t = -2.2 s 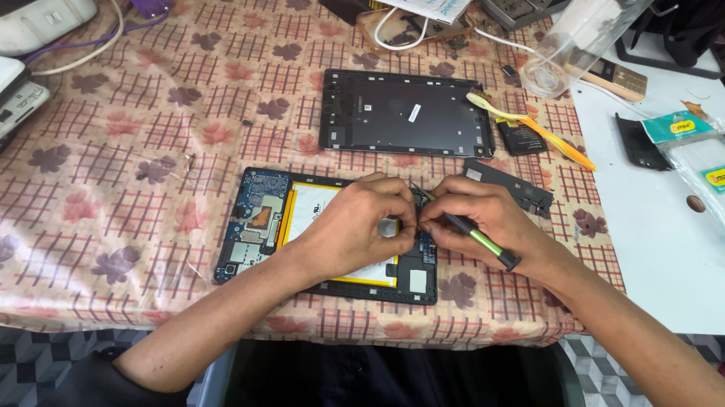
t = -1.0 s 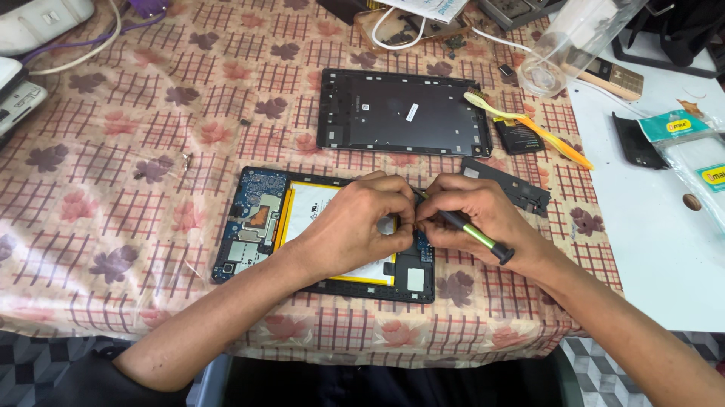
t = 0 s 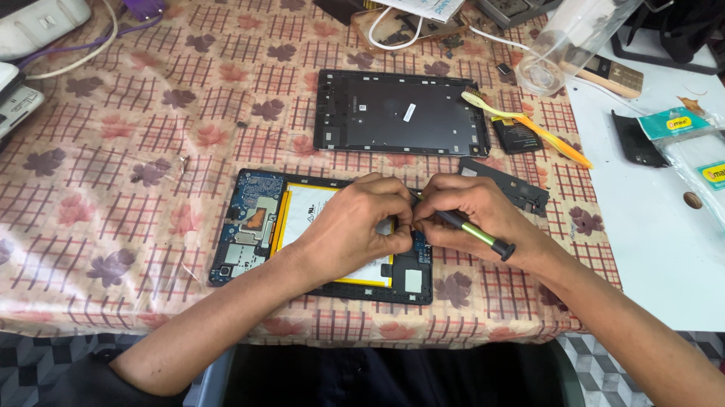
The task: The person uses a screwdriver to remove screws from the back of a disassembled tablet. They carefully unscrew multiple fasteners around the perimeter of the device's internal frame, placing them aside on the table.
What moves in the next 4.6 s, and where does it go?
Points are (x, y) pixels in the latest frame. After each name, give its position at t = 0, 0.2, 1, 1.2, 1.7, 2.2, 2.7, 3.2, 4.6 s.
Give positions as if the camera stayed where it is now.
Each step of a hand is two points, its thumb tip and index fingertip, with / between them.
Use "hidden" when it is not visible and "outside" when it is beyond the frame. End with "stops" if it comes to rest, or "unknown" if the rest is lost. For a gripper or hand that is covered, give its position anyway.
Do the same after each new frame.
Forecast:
black and green screwdriver: (468, 227) (468, 227) (468, 229) (468, 230) (469, 231) (464, 226) (469, 226) (469, 226) (478, 213)
right hand: (425, 234)/(418, 224) (425, 234)/(417, 224) (425, 234)/(417, 224) (425, 236)/(417, 224) (427, 236)/(419, 224) (423, 238)/(418, 224) (424, 238)/(418, 226) (424, 237)/(419, 225) (431, 218)/(421, 214)

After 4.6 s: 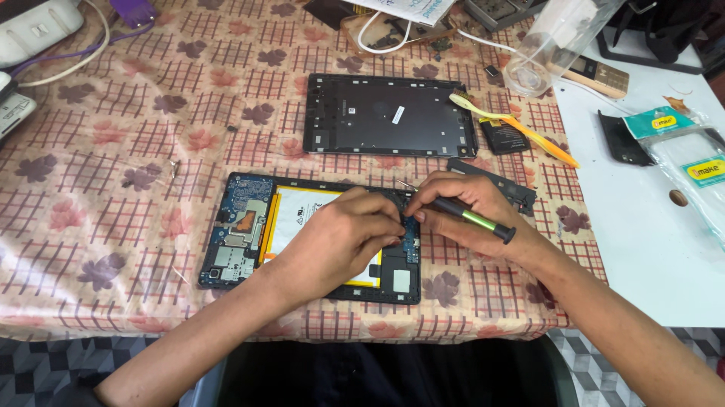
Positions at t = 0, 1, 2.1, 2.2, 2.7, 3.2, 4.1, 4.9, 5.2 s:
black and green screwdriver: (466, 214) (466, 217) (466, 212) (469, 210) (471, 207) (564, 159) (511, 186) (475, 212) (488, 196)
small black plastic cover plate: (495, 184) (495, 184) (495, 184) (495, 184) (495, 184) (495, 184) (433, 222) (399, 248) (400, 249)
left hand: (394, 244)/(399, 235) (378, 258)/(388, 247) (403, 262)/(399, 245) (402, 253)/(399, 240) (408, 261)/(392, 244) (390, 266)/(392, 237) (370, 202)/(377, 184) (383, 232)/(392, 198) (377, 209)/(382, 184)
right hand: (420, 219)/(410, 216) (423, 218)/(411, 216) (429, 213)/(416, 207) (426, 213)/(414, 207) (430, 207)/(418, 202) (522, 123)/(507, 122) (450, 196)/(467, 184) (414, 228)/(440, 207) (431, 192)/(448, 187)

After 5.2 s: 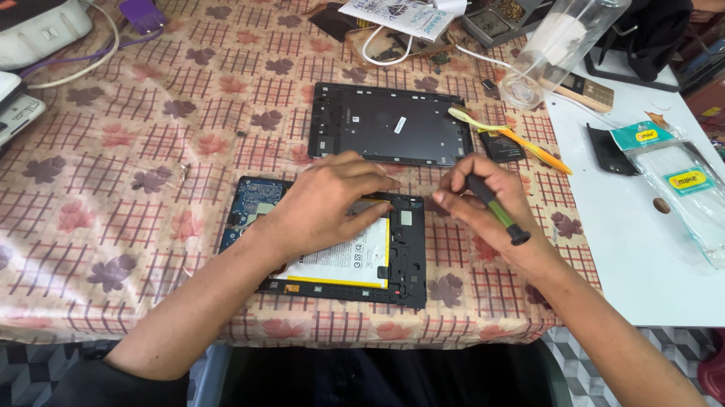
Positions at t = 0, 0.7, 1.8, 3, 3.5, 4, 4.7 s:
black and green screwdriver: (491, 202) (465, 230) (481, 205) stops
small black plastic cover plate: (408, 251) (407, 249) (387, 206) (409, 251) (406, 231) (400, 236) (412, 247)
left hand: (387, 212)/(390, 189) (379, 210)/(389, 187) (399, 253)/(410, 149) (409, 298)/(409, 207) (412, 258)/(423, 202) (403, 246)/(418, 193) (421, 279)/(415, 211)
right hand: (437, 198)/(453, 193) (412, 230)/(437, 215) (430, 196)/(443, 195) (429, 199)/(442, 196) (433, 195)/(446, 193) (433, 197)/(443, 192) (430, 199)/(444, 198)

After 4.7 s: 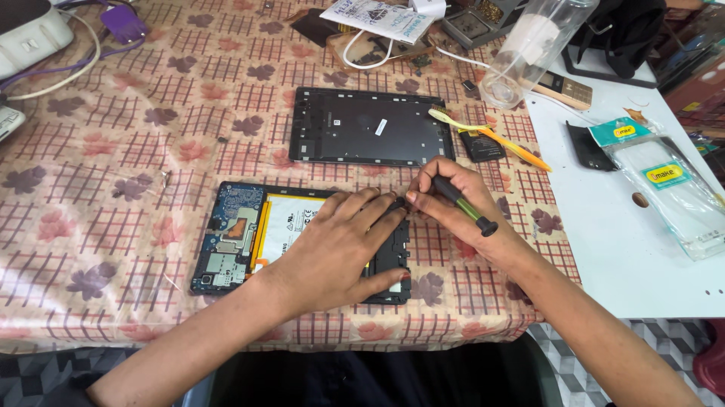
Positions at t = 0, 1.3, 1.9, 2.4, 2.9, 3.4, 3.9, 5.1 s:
black and green screwdriver: (460, 200) (430, 215) (449, 141) (445, 136) (427, 132) (426, 141) (417, 146) (421, 148)
black tablet back cover: (372, 127) (372, 127) (371, 129) (375, 136) (383, 151) stops
left hand: (401, 277)/(395, 210) (385, 280)/(377, 220) (384, 255)/(375, 221) (335, 163)/(343, 154) (375, 282)/(377, 176) (358, 190)/(346, 180) (349, 187)/(336, 182) (370, 227)/(359, 185)
right hand: (410, 198)/(424, 196) (397, 229)/(412, 203) (464, 90)/(426, 142) (426, 120)/(425, 148) (414, 141)/(419, 133) (421, 142)/(418, 144) (408, 146)/(410, 147) (412, 143)/(415, 145)

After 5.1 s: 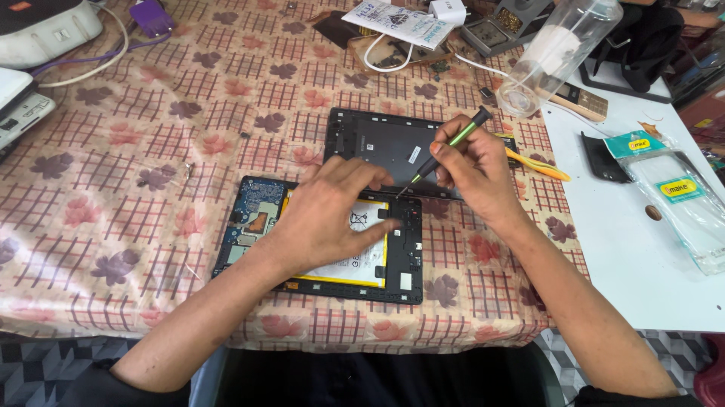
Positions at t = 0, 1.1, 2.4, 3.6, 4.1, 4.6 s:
black and green screwdriver: (444, 151) (445, 152) (411, 151) (426, 154) (423, 155) (430, 144)
left hand: (391, 228)/(382, 185) (396, 251)/(395, 199) (358, 192)/(373, 175) (378, 216)/(370, 206) (375, 214)/(368, 201) (386, 218)/(393, 190)
right hand: (435, 146)/(437, 148) (433, 150)/(437, 153) (413, 153)/(429, 112) (410, 165)/(447, 118) (398, 159)/(439, 109) (423, 148)/(456, 94)

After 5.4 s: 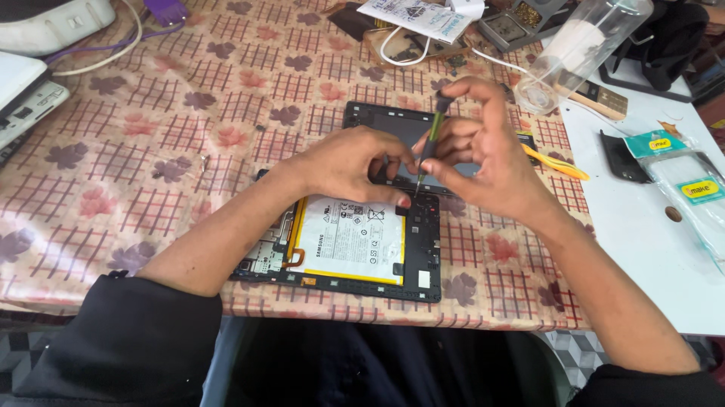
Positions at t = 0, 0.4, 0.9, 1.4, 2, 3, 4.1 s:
black and green screwdriver: (431, 140) (441, 126) (441, 128) (451, 144) (447, 141) (434, 174) (433, 177)
left hand: (399, 209)/(406, 175) (390, 183)/(400, 169) (388, 172)/(403, 168) (392, 203)/(411, 199) (390, 202)/(409, 199) (392, 228)/(410, 222) (399, 226)/(413, 221)
right hand: (432, 162)/(449, 93) (435, 141)/(477, 81) (433, 142)/(474, 81) (442, 148)/(466, 86) (440, 148)/(466, 83) (431, 182)/(438, 113) (431, 186)/(438, 117)

